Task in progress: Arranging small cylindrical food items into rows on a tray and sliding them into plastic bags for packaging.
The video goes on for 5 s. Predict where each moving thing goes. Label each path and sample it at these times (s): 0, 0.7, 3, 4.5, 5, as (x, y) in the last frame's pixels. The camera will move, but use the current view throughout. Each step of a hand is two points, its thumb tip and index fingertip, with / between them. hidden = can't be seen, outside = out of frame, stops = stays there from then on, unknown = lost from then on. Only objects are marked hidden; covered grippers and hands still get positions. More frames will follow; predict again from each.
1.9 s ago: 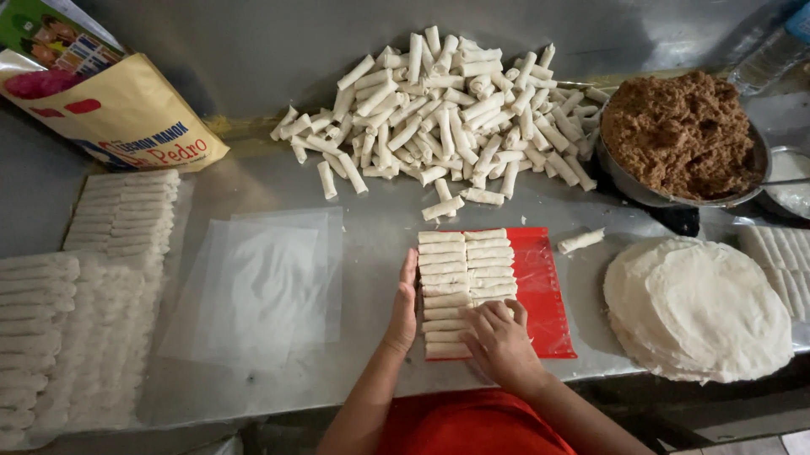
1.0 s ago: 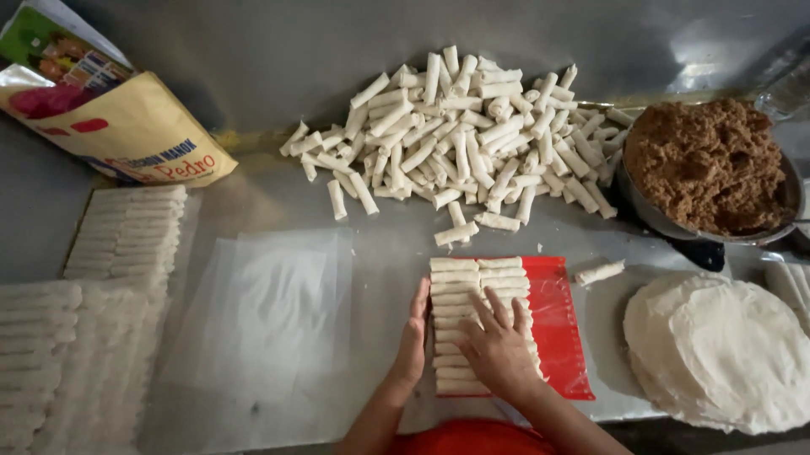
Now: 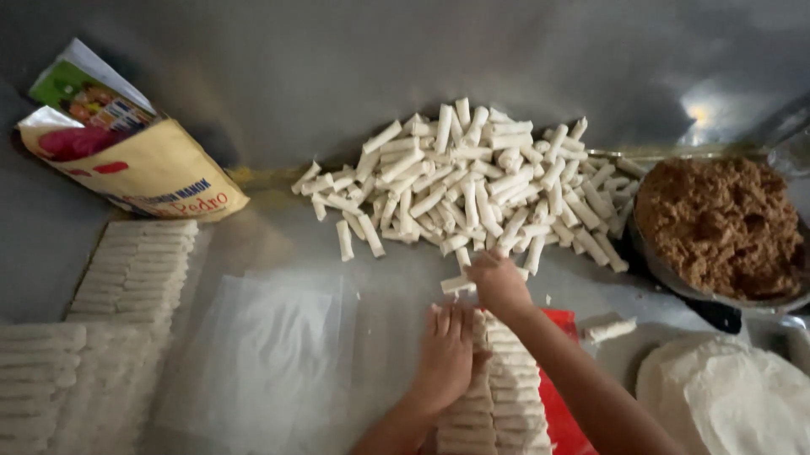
white spring roll: (458, 283) (459, 294) (504, 314) stops
left hand: (492, 350)/(475, 308) (506, 380)/(468, 320) (426, 348)/(422, 308) (437, 337)/(486, 324) (430, 356)/(425, 311)
right hand: (478, 287)/(469, 274) (473, 295)/(472, 296) (454, 345)/(449, 327) (515, 380)/(515, 337) (445, 362)/(463, 326)

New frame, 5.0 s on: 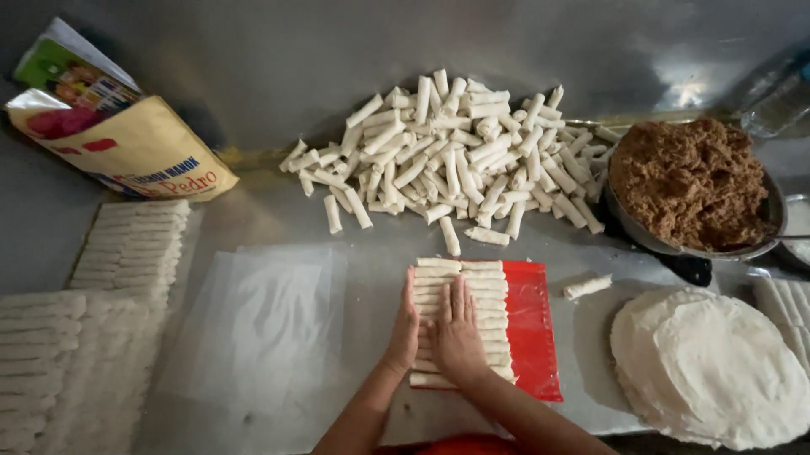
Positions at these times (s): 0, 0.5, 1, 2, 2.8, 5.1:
pair of white spring rolls: (346, 211) (346, 211) (344, 206) (420, 288) (496, 352) hidden
left hand: (413, 309)/(408, 272) (327, 250)/(316, 237) (342, 215)/(339, 213) (426, 285)/(415, 273) (470, 355)/(484, 286) unknown
right hand: (430, 320)/(446, 286) (395, 231)/(389, 218) (353, 216)/(359, 200) (437, 291)/(431, 278) (498, 364)/(502, 335) (309, 206)/(286, 172)

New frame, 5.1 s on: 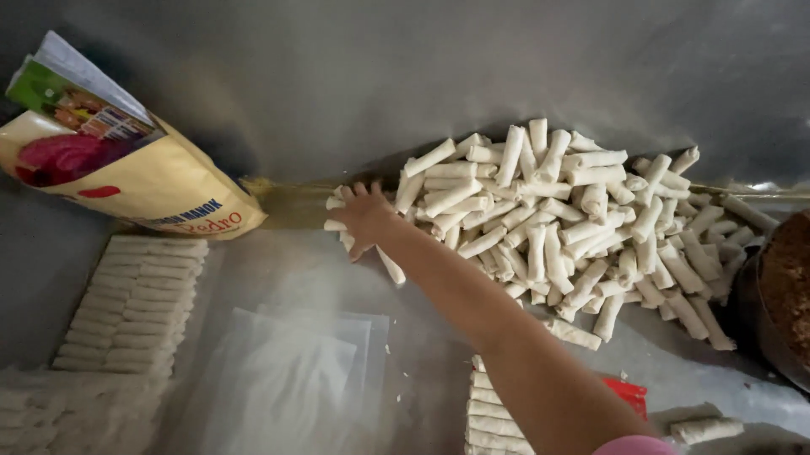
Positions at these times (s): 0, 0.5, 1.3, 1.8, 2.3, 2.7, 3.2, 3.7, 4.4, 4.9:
white spring roll: hidden hidden (375, 318) (375, 318) (454, 399) outside outside outside hidden hidden
white spring roll: hidden hidden hidden (598, 380) (598, 380) (598, 380) (594, 374) outside outside hidden
white spring roll: hidden hidden hidden hidden hidden (580, 338) (580, 338) (580, 338) (565, 329) outside
right hand: (351, 261)/(328, 215) (361, 266)/(335, 228) (550, 326)/(514, 298) (435, 322)/(424, 324) (473, 412)/(466, 399) outside (630, 384)/(614, 389) outside (579, 335)/(577, 312) outside

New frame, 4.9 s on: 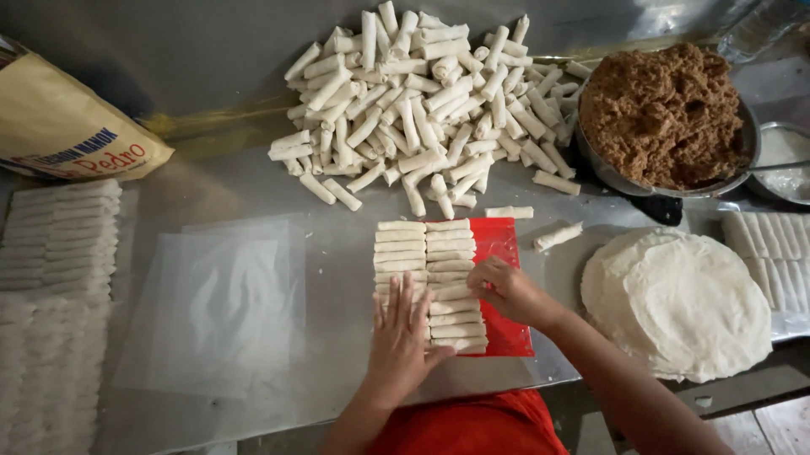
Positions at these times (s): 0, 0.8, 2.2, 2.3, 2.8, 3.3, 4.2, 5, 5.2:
white spring roll: hidden hidden hidden (436, 185) (429, 208) (458, 242) (452, 274) (452, 274) hidden
white spring roll: hidden hidden hidden hidden hidden hidden (464, 187) (459, 239) (450, 250)
left hand: (457, 349)/(430, 290) (462, 346)/(446, 293) (465, 345)/(443, 286) (463, 346)/(442, 285) (457, 330)/(440, 277) (458, 268)/(452, 259) (448, 317)/(436, 270) (445, 272)/(419, 240) (444, 255)/(435, 234)
right hand: (472, 290)/(474, 289) (485, 284)/(473, 289) (460, 189)/(446, 191) (446, 174)/(424, 159) (445, 190)/(424, 188) (450, 267)/(448, 258) (484, 198)/(458, 182) (462, 259)/(464, 242) (453, 261)/(456, 250)

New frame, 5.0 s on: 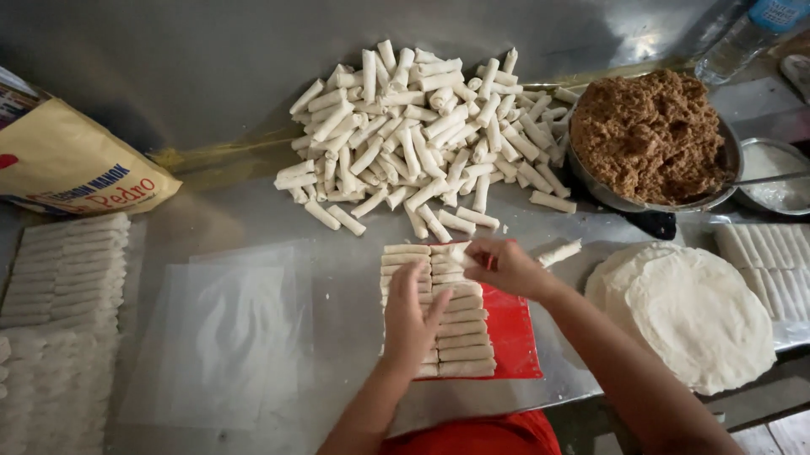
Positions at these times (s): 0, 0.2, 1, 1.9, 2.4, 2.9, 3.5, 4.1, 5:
white spring roll: (462, 257) (455, 267) (455, 280) hidden hidden hidden hidden hidden hidden
white spring roll: (477, 219) (477, 219) (477, 219) (453, 266) (455, 267) hidden hidden hidden hidden
white spring roll: hidden hidden (423, 192) (423, 192) (429, 199) (450, 259) hidden hidden hidden
white spring roll: hidden hidden hidden hidden hidden hidden (415, 147) (449, 228) (454, 255)
left hand: (451, 288)/(424, 258) (449, 272)/(439, 252) (448, 303)/(444, 282) (467, 314)/(453, 277) (467, 314)/(452, 279) (464, 300)/(430, 244) (463, 301)/(434, 256) (477, 298)/(445, 246) (477, 304)/(443, 265)
right hand: (466, 276)/(467, 259) (458, 278)/(460, 267) (494, 253)/(487, 254) (476, 256)/(476, 271) (453, 196)/(446, 199) (457, 260)/(452, 258) (407, 157)/(412, 155) (460, 241)/(461, 237) (467, 254)/(469, 263)

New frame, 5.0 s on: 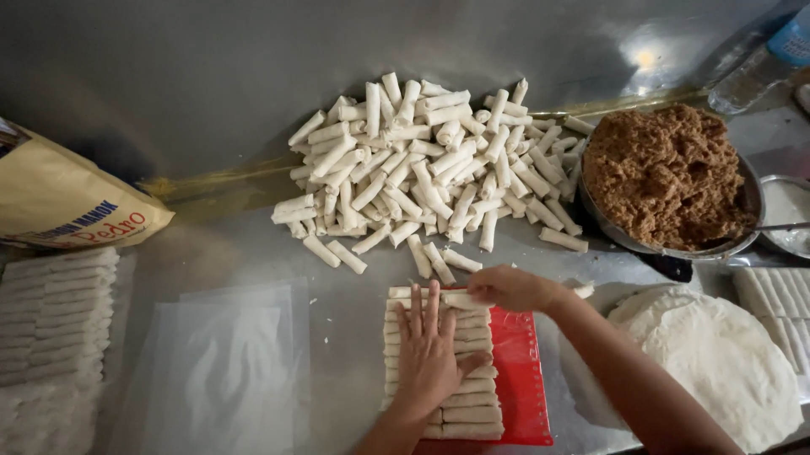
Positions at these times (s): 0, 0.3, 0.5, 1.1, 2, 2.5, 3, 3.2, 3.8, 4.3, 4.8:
white spring roll: hidden hidden hidden hidden (462, 268) (463, 296) (465, 293) (465, 294) (462, 297) stops
left hand: (491, 357)/(453, 307) (494, 356)/(456, 308) (494, 357)/(452, 317) (491, 358)/(456, 297) (519, 365)/(472, 293) (519, 363)/(475, 301) (520, 362)/(472, 299) (515, 376)/(461, 291) (446, 317)/(428, 284) (391, 310)/(393, 275) (445, 331)/(424, 288)
right hand: (478, 294)/(480, 305) (460, 304)/(450, 292) (467, 300)/(446, 296) (469, 278)/(474, 288) (479, 275)/(475, 280) (478, 292)/(472, 300) (467, 298)/(466, 302) (470, 289)/(453, 263) (448, 320)/(447, 295) (492, 308)/(469, 277) (466, 313)/(462, 274)

